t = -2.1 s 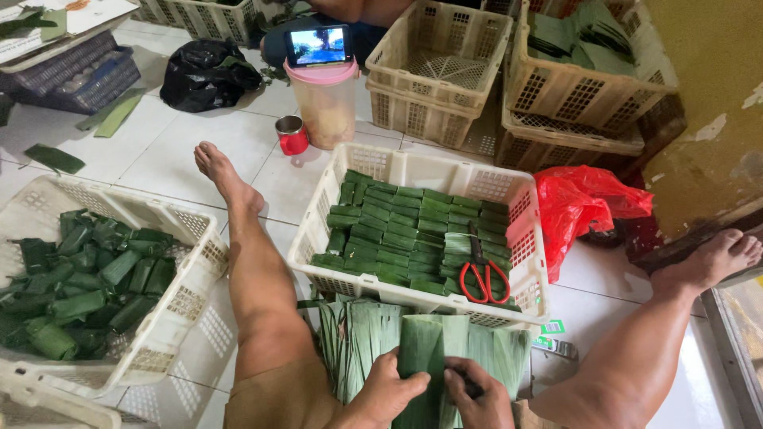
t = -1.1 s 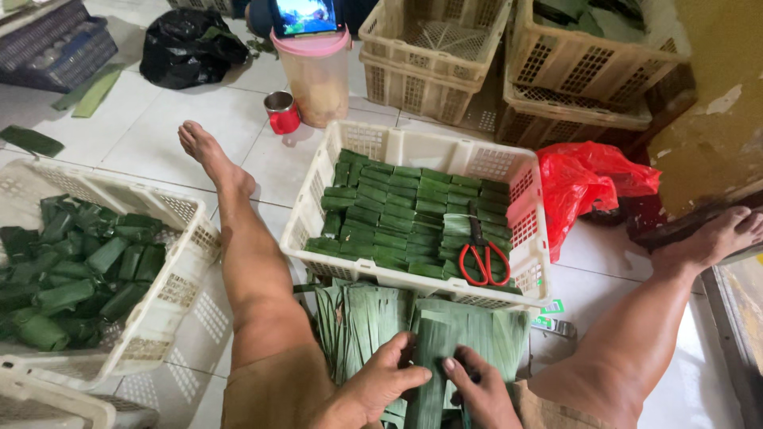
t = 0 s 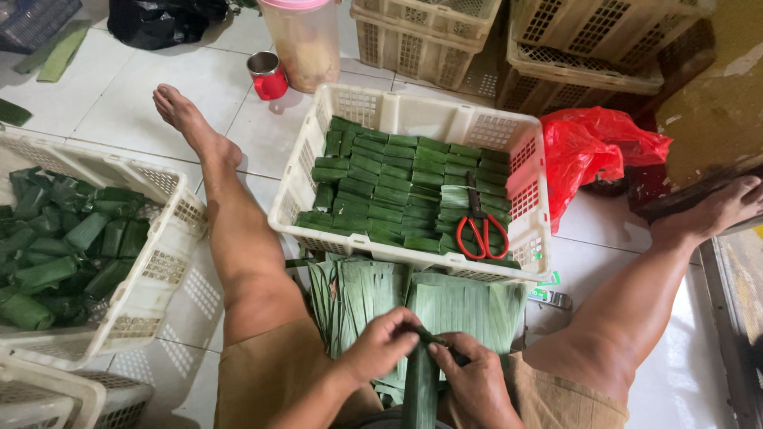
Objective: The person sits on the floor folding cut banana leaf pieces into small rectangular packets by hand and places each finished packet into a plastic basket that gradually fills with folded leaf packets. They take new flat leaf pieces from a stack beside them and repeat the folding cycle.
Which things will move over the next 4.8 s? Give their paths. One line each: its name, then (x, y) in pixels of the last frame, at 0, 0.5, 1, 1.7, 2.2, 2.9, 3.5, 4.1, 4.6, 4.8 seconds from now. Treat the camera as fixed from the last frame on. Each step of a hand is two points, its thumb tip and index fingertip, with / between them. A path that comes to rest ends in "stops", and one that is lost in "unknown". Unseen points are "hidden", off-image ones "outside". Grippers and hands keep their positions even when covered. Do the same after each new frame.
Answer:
wide banana leaf wrapper: (421, 381) (420, 394) (403, 376) (393, 396) (377, 408) (428, 314) (425, 379) (419, 410) (418, 399) (415, 404)
small teal stapler: (458, 357) (456, 362) (449, 389) (431, 379) (419, 373) (473, 353) (468, 365) (450, 389) (457, 387) (453, 383)
left hand: (418, 338)/(421, 332) (424, 356)/(419, 350) (401, 323)/(420, 346) (415, 354)/(408, 355) (413, 352)/(406, 356) (424, 330)/(430, 297) (428, 358)/(426, 356) (419, 372)/(423, 365) (422, 384)/(411, 361) (424, 376)/(415, 367)
right hand: (434, 349)/(436, 341) (436, 353)/(439, 346) (435, 341)/(431, 342) (416, 398)/(418, 344) (411, 382)/(422, 361) (449, 353)/(456, 318) (446, 364)/(451, 349) (427, 381)/(432, 365) (434, 379)/(430, 371) (430, 374)/(432, 363)

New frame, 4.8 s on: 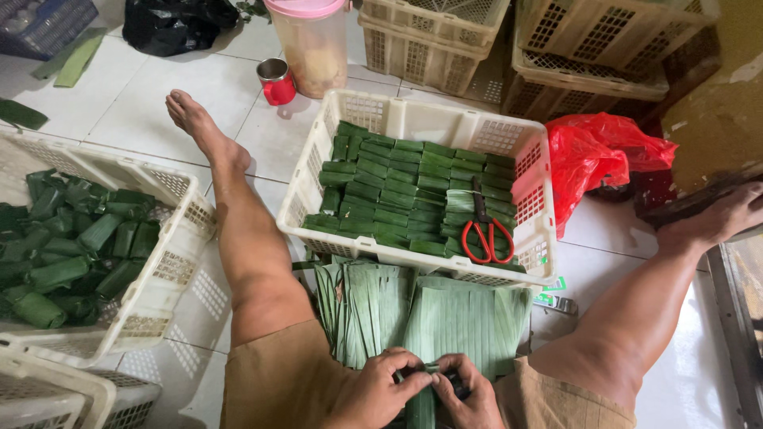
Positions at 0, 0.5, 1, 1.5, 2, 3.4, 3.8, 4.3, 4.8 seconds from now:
wide banana leaf wrapper: (420, 408) (413, 386) (404, 396) (403, 404) (316, 310) hidden hidden hidden hidden
small teal stapler: (458, 387) (450, 407) (441, 387) (431, 384) (449, 367) (450, 342) (491, 286) hidden hidden
narrow banana leaf strip: hidden hidden hidden hidden (377, 326) (416, 332) (405, 327) (423, 319) (427, 318)
left hand: (429, 379)/(420, 371) (411, 344)/(419, 355) (419, 356)/(417, 362) (424, 367)/(419, 368) (304, 286)/(323, 284) (413, 318)/(416, 312) (397, 318)/(408, 317) (195, 90)/(189, 94) (383, 259)/(392, 247)
right hand: (435, 378)/(437, 367) (441, 370)/(436, 361) (427, 405)/(434, 351) (424, 395)/(434, 372) (435, 370)/(440, 349) (425, 337)/(426, 335) (476, 276)/(477, 268) (403, 223)/(400, 213) (403, 219)/(408, 198)

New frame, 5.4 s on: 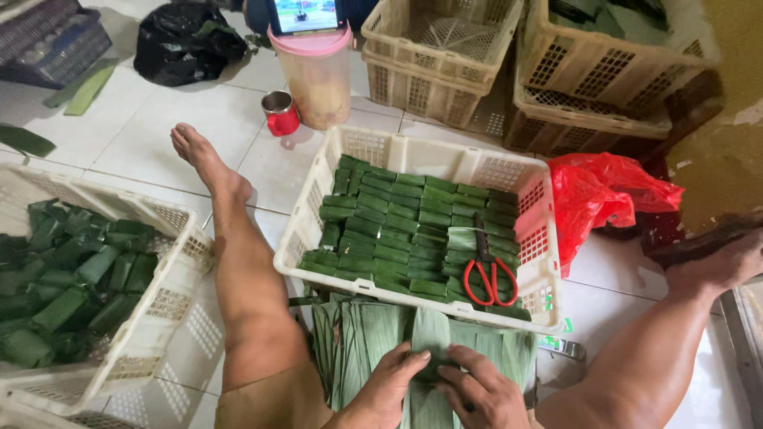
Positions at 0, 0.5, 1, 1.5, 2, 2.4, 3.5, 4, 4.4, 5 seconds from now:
small teal stapler: hidden (474, 389) (468, 400) (462, 411) (457, 422) (483, 413) (482, 403) (463, 397) (477, 414) outside
narrow banana leaf strip: (430, 346) (431, 344) (430, 365) (431, 392) outside (453, 373) hidden hidden hidden hidden
small folded leaf packet: (434, 363) (435, 372) (422, 399) hidden hidden hidden hidden hidden hidden hidden
wide banana leaf wrapper: (489, 346) (489, 346) (489, 346) (489, 346) (489, 346) (489, 346) (445, 379) (431, 384) (431, 401) (426, 421)
left hand: (420, 351)/(427, 347) (419, 358)/(424, 352) (418, 374)/(424, 372) (411, 376)/(428, 376) (425, 410)/(416, 416) (413, 369)/(408, 375) (434, 389)/(438, 369) (434, 381)/(434, 357) (432, 397)/(433, 368) (425, 377)/(432, 374)
right hand: (446, 389)/(449, 374) (446, 401)/(447, 388) (431, 420)/(436, 396) (437, 414)/(445, 388) outside/(434, 407) (461, 373)/(463, 371) (464, 392)/(461, 372) (439, 393)/(448, 366) (457, 397)/(456, 384) (446, 381)/(439, 383)

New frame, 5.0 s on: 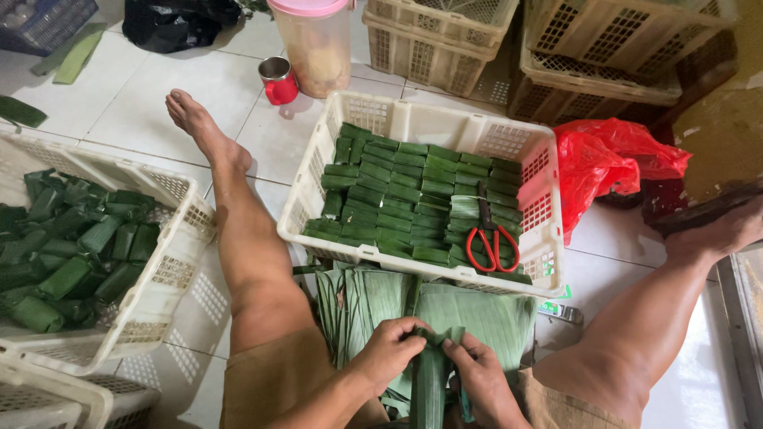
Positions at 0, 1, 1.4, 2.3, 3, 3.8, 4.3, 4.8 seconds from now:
small teal stapler: (465, 399) (470, 376) (468, 399) (452, 385) (457, 361) (481, 379) (478, 399) (479, 407)
wide banana leaf wrapper: (429, 379) (435, 405) (436, 391) (405, 408) (399, 396) (437, 389) (436, 413) (438, 403)
left hand: (427, 341)/(434, 339) (442, 370)/(430, 364) (432, 339)/(441, 354) (437, 362)/(426, 358) (426, 348)/(432, 351) (441, 387)/(438, 360) (431, 388)/(438, 380) (441, 398)/(428, 371)
right hand: (447, 345)/(440, 348) (448, 366)/(451, 357) (460, 354)/(456, 354) (434, 401)/(441, 348) (433, 366)/(441, 330) (457, 377)/(460, 365) (455, 385)/(452, 375) (456, 399)/(453, 388)

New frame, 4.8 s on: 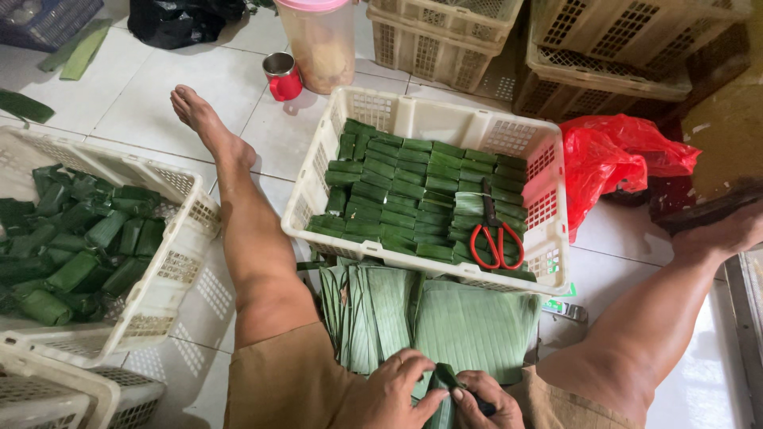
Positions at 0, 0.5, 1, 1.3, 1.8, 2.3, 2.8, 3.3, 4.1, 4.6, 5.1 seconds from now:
small teal stapler: (482, 404) (479, 398) (461, 407) (453, 387) (449, 385) (445, 376) (458, 364) (460, 358) (464, 348) (443, 341) hidden
wide banana leaf wrapper: (441, 399) (437, 412) (422, 385) (417, 386) (417, 391) (407, 384) (41, 241) hidden hidden hidden hidden
narrow banana leaf strip: hidden hidden hidden hidden hidden (393, 314) (393, 314) (393, 314) (391, 315) (407, 334) (355, 311)
left hand: (443, 394)/(431, 367) (444, 386)/(440, 379) (424, 341)/(433, 355) (427, 346)/(429, 357) (438, 361)/(432, 359) (429, 347)/(427, 354) (124, 275)/(173, 250) (374, 307)/(356, 294) (375, 292)/(372, 291) (403, 309)/(409, 318) (348, 290)/(368, 286)
right hand: (458, 396)/(456, 384) (454, 387)/(451, 380) (455, 378)/(448, 363) (439, 395)/(446, 357) (436, 400)/(448, 360) (435, 387)/(441, 355) (442, 365)/(451, 341) (452, 360)/(450, 327) (450, 344)/(449, 331) (422, 331)/(424, 338) (466, 362)/(463, 341)

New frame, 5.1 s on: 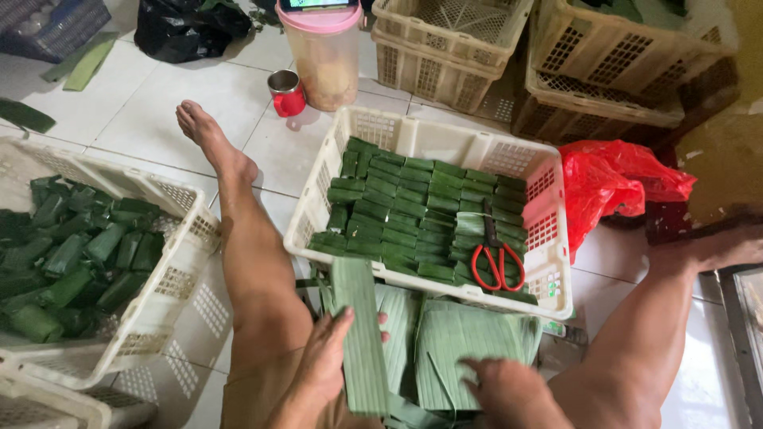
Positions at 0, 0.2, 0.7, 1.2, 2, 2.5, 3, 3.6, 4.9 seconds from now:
narrow banana leaf strip: (360, 335) (381, 328) (409, 304) (404, 312) (408, 374) (404, 373) (434, 370) (431, 351) (450, 383)
small folded leaf packet: hidden (403, 224) (406, 215) (423, 218) (419, 334) (414, 329) hidden hidden hidden
long banana leaf strip: hidden hidden hidden hidden hidden hidden outside (410, 424) (393, 393)
left hand: (348, 309)/(368, 305) (367, 318)/(386, 310) (398, 335)/(410, 321) (397, 328)/(416, 314) (397, 318)/(428, 322) (396, 321)/(414, 318) (423, 358)/(439, 361) (427, 350)/(422, 365) (408, 344)/(397, 356)
right hand: (466, 383)/(462, 362) (476, 275)/(475, 269) (406, 233)/(407, 215) (423, 234)/(429, 211) (444, 424)/(443, 411) outside/(434, 419) (462, 339)/(468, 330) (431, 396)/(431, 370) (461, 382)/(456, 361)

